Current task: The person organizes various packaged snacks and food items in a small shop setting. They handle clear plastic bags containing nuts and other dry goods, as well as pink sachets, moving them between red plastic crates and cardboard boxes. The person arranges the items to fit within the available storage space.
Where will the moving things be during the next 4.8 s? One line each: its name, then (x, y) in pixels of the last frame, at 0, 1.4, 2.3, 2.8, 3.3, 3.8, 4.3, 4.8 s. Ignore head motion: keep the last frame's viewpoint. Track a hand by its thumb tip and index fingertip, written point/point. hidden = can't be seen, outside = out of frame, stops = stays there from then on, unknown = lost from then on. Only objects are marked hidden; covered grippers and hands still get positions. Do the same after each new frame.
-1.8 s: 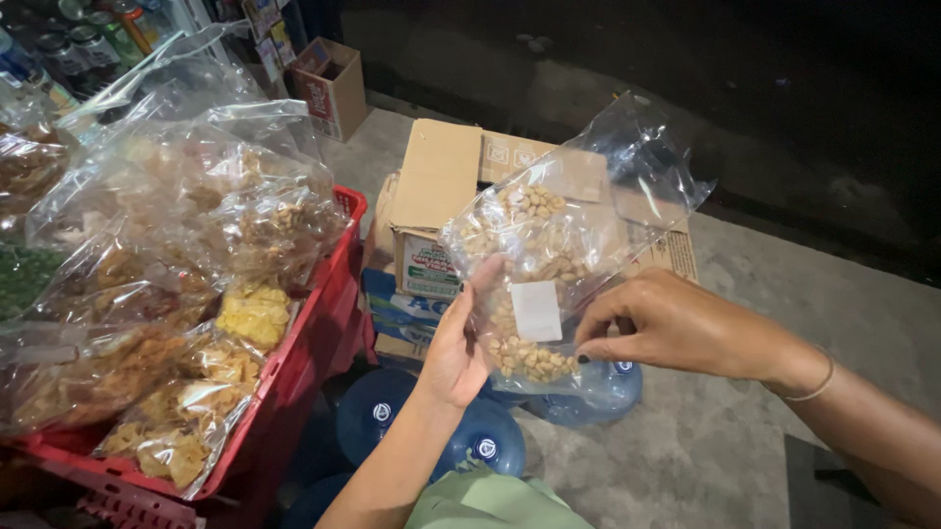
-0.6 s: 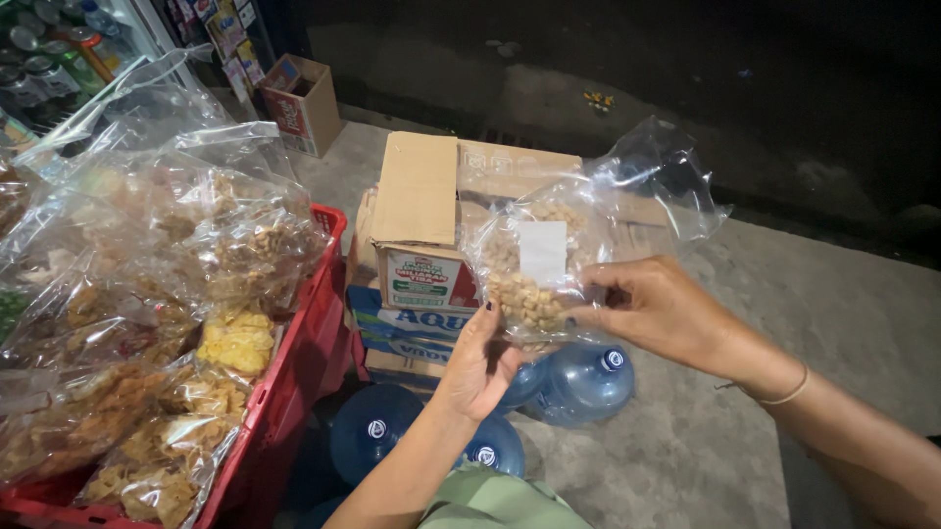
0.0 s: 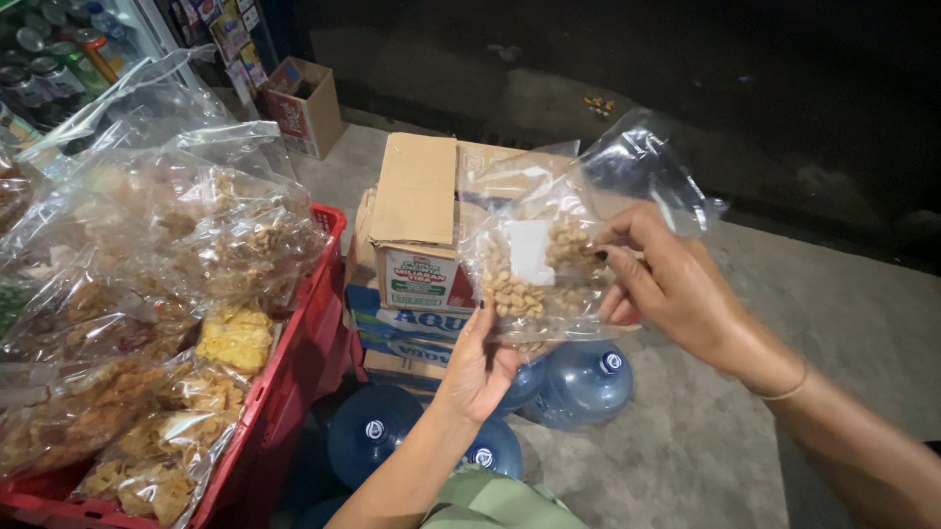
clear plastic bag with white label: (529, 253) (525, 277) (527, 283) (507, 256) (502, 251) (474, 251) (478, 262) (459, 260)
large clear bag of peanut packets: (585, 228) (593, 266) (594, 280) (568, 244) (567, 231) (543, 234) (546, 241) (528, 240)
small peanut packet: (576, 250) (632, 252) (579, 318) (560, 285) hidden hidden hidden hidden
small peanut packet: (512, 294) (501, 317) (504, 325) (494, 299) (504, 297) (693, 116) (622, 183) (569, 238)
left hand: (486, 300)/(513, 281) (469, 323)/(504, 306) (473, 326)/(504, 308) (464, 310)/(491, 292) (466, 308)/(495, 286) (435, 301)/(474, 270) (433, 309)/(473, 281) (419, 307)/(458, 277)
right hand: (604, 258)/(597, 253) (682, 239)/(665, 230) (639, 243)/(612, 224) (602, 259)/(586, 247) (525, 290)/(533, 281) (754, 98)/(749, 80) (661, 159)/(641, 128) (583, 193)/(572, 180)

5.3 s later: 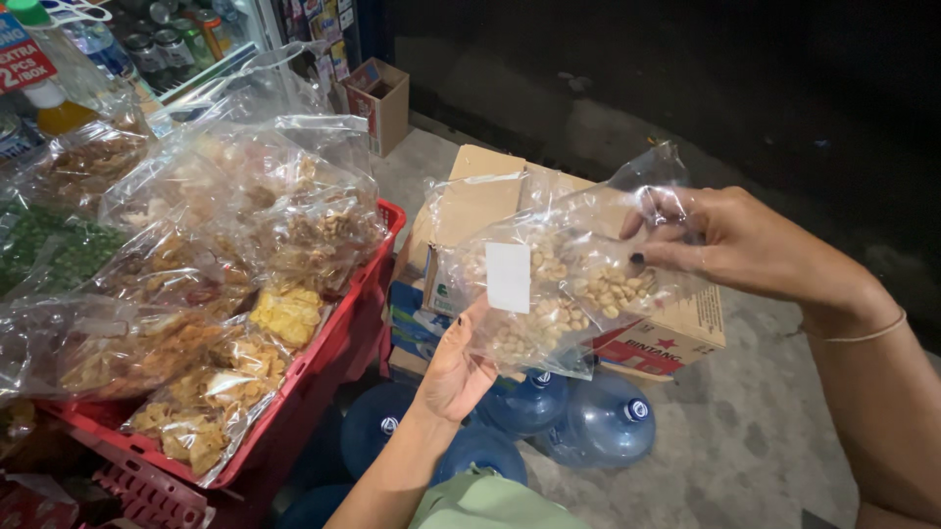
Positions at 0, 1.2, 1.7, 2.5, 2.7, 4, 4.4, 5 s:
clear plastic bag with white label: (507, 276) (273, 363) (97, 517) (119, 438) (75, 465) outside outside outside
large clear bag of peanut packets: (585, 267) (406, 247) (285, 324) (165, 416) (134, 438) (50, 453) (61, 450) (82, 444)
left hand: (461, 314)/(503, 289) (253, 444)/(275, 385) outside (187, 508)/(172, 473) outside/(107, 497) outside outside outside
right hand: (642, 251)/(631, 236) (460, 228)/(435, 212) (321, 268)/(299, 266) (235, 404)/(200, 381) (199, 428)/(178, 418) (74, 497)/(93, 449) (81, 479)/(97, 449) (87, 477)/(84, 453)

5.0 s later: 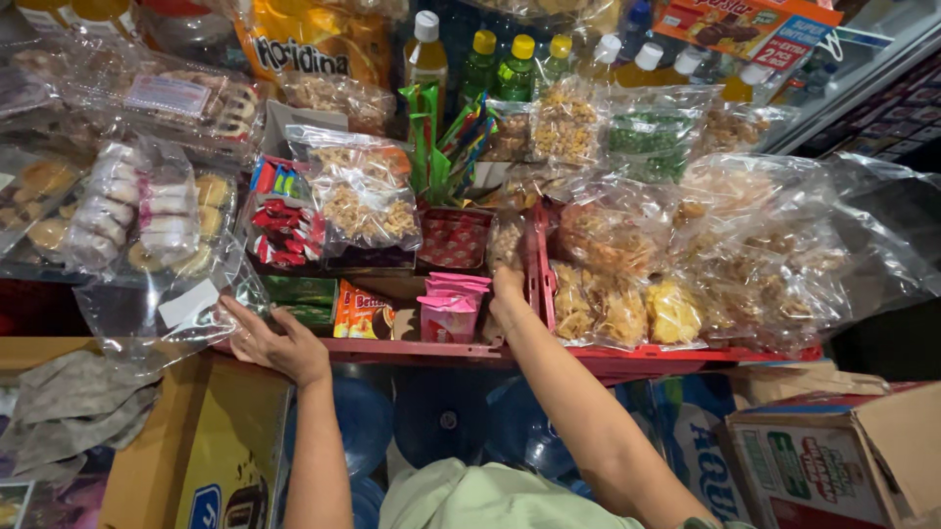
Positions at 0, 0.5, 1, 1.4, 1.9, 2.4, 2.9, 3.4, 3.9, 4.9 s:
clear bag of yellow-brown snacks: (565, 123) (565, 123) (565, 123) (566, 119) (594, 86) (573, 252) (522, 269) (514, 278) (512, 274) (507, 266)
right hand: (496, 258)/(503, 243) (498, 298)/(508, 277) (579, 224)/(571, 200) (588, 112)/(629, 70) (603, 104)/(619, 77) (592, 279)/(614, 242) (518, 313)/(549, 284) (537, 311)/(544, 293) (531, 314)/(543, 315) (517, 314)/(515, 304)

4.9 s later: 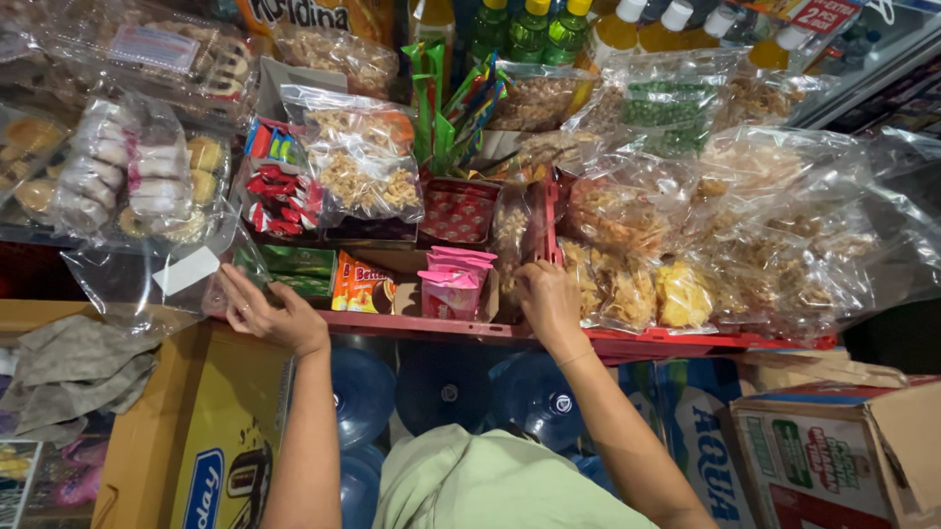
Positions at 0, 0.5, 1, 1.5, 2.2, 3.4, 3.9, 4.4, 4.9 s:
clear plastic bag with white label: (172, 272) (172, 273) (178, 273) (180, 276) (185, 274) (215, 269) (217, 262) (268, 234) (161, 200)
clear bag of yellow-brown snacks: (512, 238) (522, 234) (455, 212) stops
bunch of pink sachets: (456, 282) (456, 282) (456, 282) (456, 282) (446, 286) (533, 246) (449, 257) (324, 281) (238, 225)
left hand: (269, 278)/(224, 265) (274, 282)/(222, 266) (276, 284)/(229, 265) (278, 287)/(231, 266) (279, 287)/(232, 264) (309, 299)/(259, 271) (335, 306)/(269, 266) (329, 318)/(280, 282) (266, 266)/(217, 245)
right hand: (520, 286)/(518, 277) (564, 241)/(547, 223) (492, 203)/(477, 191) (472, 234)/(467, 207) (443, 309)/(451, 263) (523, 266)/(564, 207) (451, 289)/(464, 213) (373, 271)/(373, 205) (480, 215)/(480, 208)

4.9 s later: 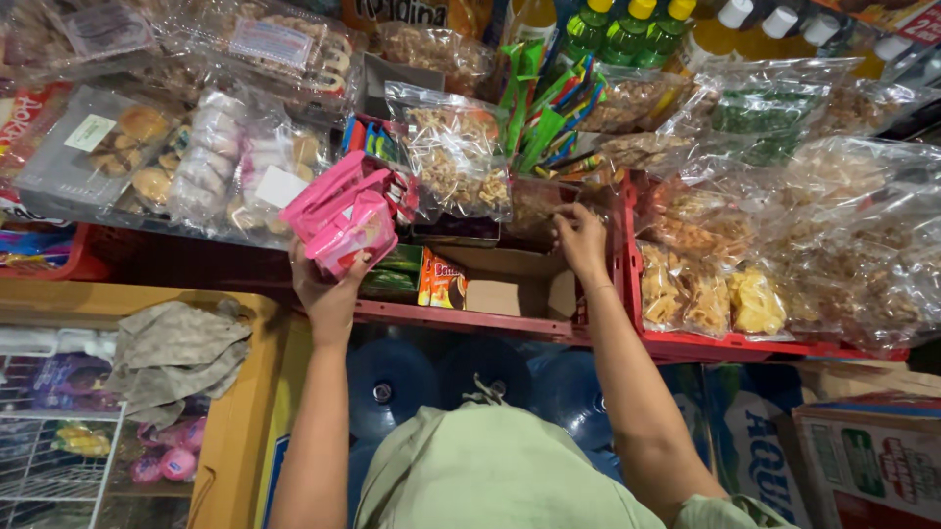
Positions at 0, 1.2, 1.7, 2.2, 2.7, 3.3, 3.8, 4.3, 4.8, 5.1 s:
large clear bag of peanut packets: (586, 232) (586, 232) (579, 231) (610, 222) (559, 264) (529, 278) stops
clear bag of yellow-brown snacks: (535, 210) (485, 276) (485, 276) (485, 276) (485, 276) (485, 276) (470, 278) (472, 284) (499, 219) (573, 270)
left hand: (367, 254)/(328, 232) (366, 254)/(324, 231) (364, 250)/(325, 232) (369, 252)/(321, 228) (370, 253)/(324, 228) (368, 256)/(321, 226) (363, 259)/(315, 230) (363, 261)/(312, 230) (360, 257)/(309, 231) (361, 260)/(320, 243)
right hand: (557, 218)/(558, 211) (539, 262)/(548, 261) (589, 238)/(626, 227) (650, 224)/(644, 218) (617, 248)/(611, 245) (581, 250)/(594, 215) (459, 282)/(451, 274) (467, 275)/(467, 270) (548, 187)/(542, 178) (609, 235)/(600, 226)

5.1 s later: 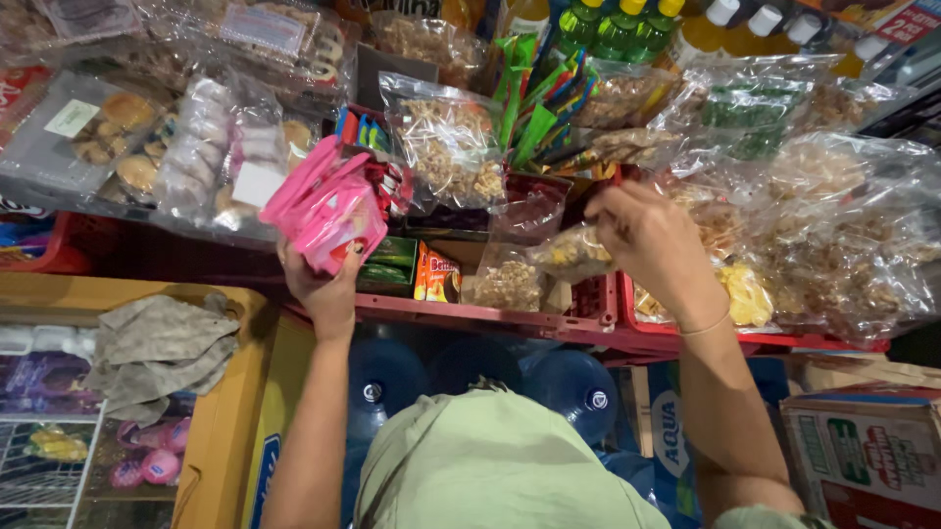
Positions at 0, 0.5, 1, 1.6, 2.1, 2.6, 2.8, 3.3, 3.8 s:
clear plastic bag with white label: (265, 185) (515, 197) (491, 175) (449, 149) (446, 143) (430, 141) (387, 149) (304, 169) (313, 172)
clear bag of yellow-brown snacks: (570, 251) (574, 279) (565, 278) (515, 283) (518, 283) (513, 270) stops
bunch of pink sachets: (326, 206) (500, 226) (491, 203) (470, 189) (471, 186) (456, 187) (405, 198) (292, 215) (297, 215)
left hand: (355, 247)/(315, 229) (486, 272)/(484, 249) (486, 238)/(476, 213) (466, 225)/(457, 201) (469, 220)/(462, 202) (447, 234)/(442, 216) (407, 252)/(399, 220) (312, 255)/(298, 237) (313, 254)/(294, 225)
right hand: (605, 218)/(596, 210) (598, 262)/(595, 250) (591, 270)/(582, 256) (537, 267)/(536, 230) (558, 257)/(563, 248) (560, 257)/(563, 237) (563, 270)/(569, 246) (601, 207)/(596, 192) (781, 96)/(831, 52)

